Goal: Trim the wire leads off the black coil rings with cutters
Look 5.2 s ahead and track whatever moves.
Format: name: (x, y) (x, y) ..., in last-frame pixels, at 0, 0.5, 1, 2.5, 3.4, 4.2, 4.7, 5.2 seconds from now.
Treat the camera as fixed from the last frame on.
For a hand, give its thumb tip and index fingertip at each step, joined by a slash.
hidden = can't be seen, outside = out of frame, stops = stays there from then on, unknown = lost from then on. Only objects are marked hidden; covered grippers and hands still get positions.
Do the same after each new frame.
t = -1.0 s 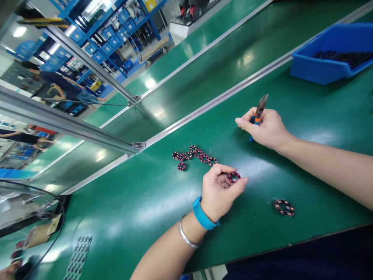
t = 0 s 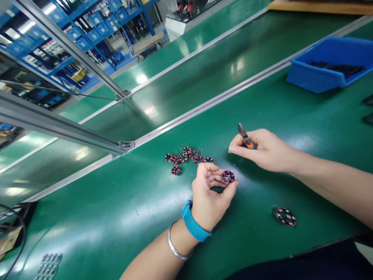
cutters with blue and orange handles: (249, 145) (253, 144) (256, 147) (263, 171) (255, 171) (262, 168) (263, 171) (263, 159)
black coil ring with pink dots: (228, 177) (232, 180) (229, 178) (232, 180) (233, 181) (234, 184) (234, 186) (205, 170)
left hand: (239, 182)/(220, 172) (243, 186)/(220, 169) (241, 184)/(216, 162) (246, 188)/(227, 170) (250, 191)/(230, 171) (257, 196)/(233, 174) (255, 196)/(236, 177) (270, 221)/(279, 182)
right hand: (226, 155)/(236, 160) (229, 159)/(236, 158) (232, 160)/(240, 162) (250, 188)/(267, 187) (242, 183)/(268, 188) (252, 182)/(269, 185) (255, 185)/(270, 187) (253, 173)/(270, 177)

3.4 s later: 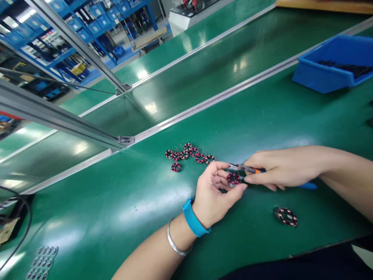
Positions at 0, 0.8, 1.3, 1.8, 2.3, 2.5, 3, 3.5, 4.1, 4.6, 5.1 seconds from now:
cutters with blue and orange handles: (256, 170) (264, 167) (265, 170) (266, 158) (257, 157) (248, 162) (253, 159) (253, 161) (251, 161) (248, 161) (252, 152)
black coil ring with pink dots: (234, 179) (235, 182) (234, 184) (205, 168) (205, 168) (205, 168) (205, 168) (205, 168) (205, 168) (205, 168) hidden
black coil ring with pale dots: (287, 217) (287, 217) (287, 217) (287, 217) (238, 175) (239, 175) (235, 168) (237, 173) (237, 174) (235, 172) (233, 160)
left hand: (251, 190)/(231, 169) (258, 195)/(234, 172) (256, 196)/(237, 176) (271, 221)/(281, 182) (245, 182)/(233, 155) (244, 178)/(242, 165) (241, 174)/(228, 178) (234, 171)/(229, 177) (211, 158)/(212, 176) (217, 152)/(211, 166) (239, 171)/(214, 156)
right hand: (243, 182)/(269, 188) (254, 181)/(271, 184) (256, 184)/(272, 187) (255, 172)/(272, 176) (241, 171)/(236, 174) (234, 175)/(233, 175) (235, 172)/(235, 169) (237, 174)/(235, 171) (235, 174)/(236, 172) (232, 171)/(235, 172) (231, 164)/(232, 160)

